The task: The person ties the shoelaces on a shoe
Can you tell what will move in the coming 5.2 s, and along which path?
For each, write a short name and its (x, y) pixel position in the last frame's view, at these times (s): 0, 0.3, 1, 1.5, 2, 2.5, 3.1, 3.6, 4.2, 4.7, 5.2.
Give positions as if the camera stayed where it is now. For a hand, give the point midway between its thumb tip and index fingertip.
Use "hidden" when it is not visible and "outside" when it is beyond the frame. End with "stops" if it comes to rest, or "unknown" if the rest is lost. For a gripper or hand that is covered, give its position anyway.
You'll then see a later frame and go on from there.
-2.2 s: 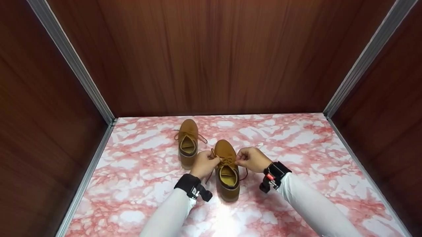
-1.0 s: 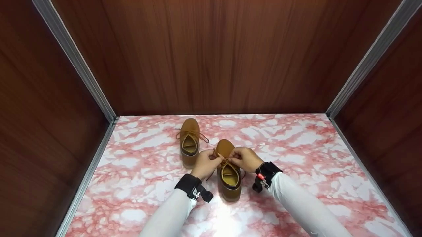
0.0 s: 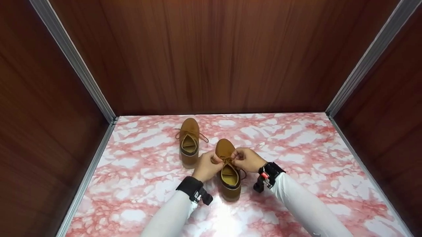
left hand: (225, 161) (225, 161) (225, 159) (220, 151) (226, 155) (227, 155) (227, 154) (226, 154) (225, 154) (223, 155) (218, 156)
right hand: (236, 160) (234, 159) (235, 160) (235, 159) (234, 159) (235, 159) (238, 159) (239, 164) (236, 161) (242, 156) (246, 155)

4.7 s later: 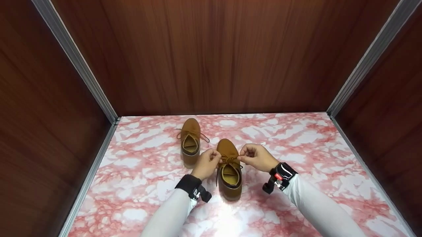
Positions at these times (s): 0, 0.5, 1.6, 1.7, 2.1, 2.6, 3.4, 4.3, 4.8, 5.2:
left hand: (224, 154) (219, 155) (222, 157) (221, 158) (219, 158) (217, 159) (217, 162) stops
right hand: (243, 156) (246, 154) (249, 155) (249, 155) (251, 154) (254, 155) (257, 154) (259, 159) stops

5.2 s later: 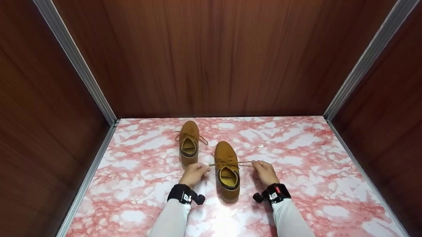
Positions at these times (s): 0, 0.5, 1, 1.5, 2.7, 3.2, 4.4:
tan suede shoe: (227, 172) (227, 172) (227, 172) (227, 172) (227, 171) (227, 171) (221, 147)
brown shoelace: (228, 164) (228, 164) (227, 164) (228, 164) (227, 164) (227, 164) (221, 141)
left hand: (213, 167) (212, 168) (214, 168) (217, 166) (223, 170) (227, 173) (221, 149)
right hand: (258, 164) (259, 163) (257, 164) (258, 164) (243, 173) (240, 173) (234, 150)

